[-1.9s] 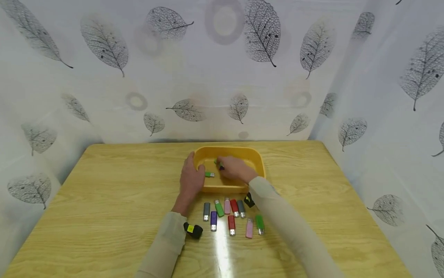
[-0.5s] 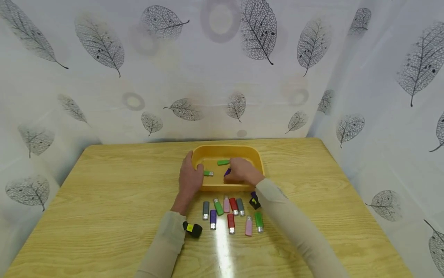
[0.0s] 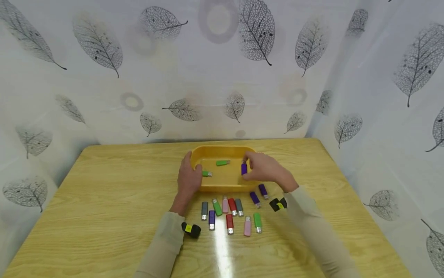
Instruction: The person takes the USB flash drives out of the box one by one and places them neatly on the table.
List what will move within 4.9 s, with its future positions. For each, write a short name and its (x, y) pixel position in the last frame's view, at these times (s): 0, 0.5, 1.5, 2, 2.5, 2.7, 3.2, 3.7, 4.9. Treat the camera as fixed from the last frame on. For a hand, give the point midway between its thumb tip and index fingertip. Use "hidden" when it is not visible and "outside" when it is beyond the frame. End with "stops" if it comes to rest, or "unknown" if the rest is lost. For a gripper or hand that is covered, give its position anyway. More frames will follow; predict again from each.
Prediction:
purple USB flash drive: (244, 168) (279, 193) (272, 211) (272, 211) (272, 211) (272, 211) (272, 211) hidden hidden
right hand: (244, 172) (278, 196) (272, 212) (271, 197) (257, 185) (249, 181) (232, 181) (219, 179) (213, 177)

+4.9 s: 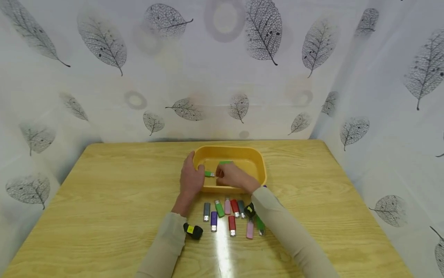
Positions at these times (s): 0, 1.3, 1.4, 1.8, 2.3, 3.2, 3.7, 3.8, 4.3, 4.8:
right hand: (216, 178) (209, 174) (210, 174) (209, 174) (210, 174) (206, 172) (204, 177) (204, 178) (210, 178) (211, 172)

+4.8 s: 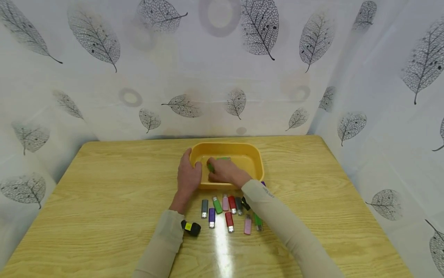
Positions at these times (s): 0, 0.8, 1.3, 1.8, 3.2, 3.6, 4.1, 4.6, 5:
green USB flash drive: (211, 168) (214, 171) (214, 173) (223, 170) (232, 181) (233, 183) (237, 193) (244, 204) (244, 203)
right hand: (208, 170) (212, 176) (213, 178) (224, 178) (231, 190) (233, 192) (237, 200) (239, 207) (244, 210)

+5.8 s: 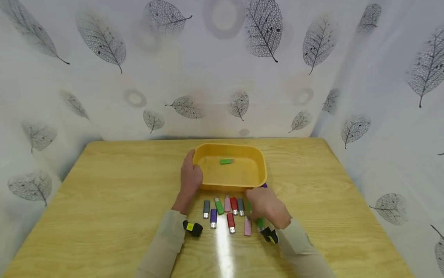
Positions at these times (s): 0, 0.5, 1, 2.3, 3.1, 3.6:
green USB flash drive: (227, 161) (227, 161) (227, 161) (221, 164) (229, 166) (231, 194)
right hand: (250, 211) (245, 205) (239, 200) (222, 167) (227, 167) (229, 197)

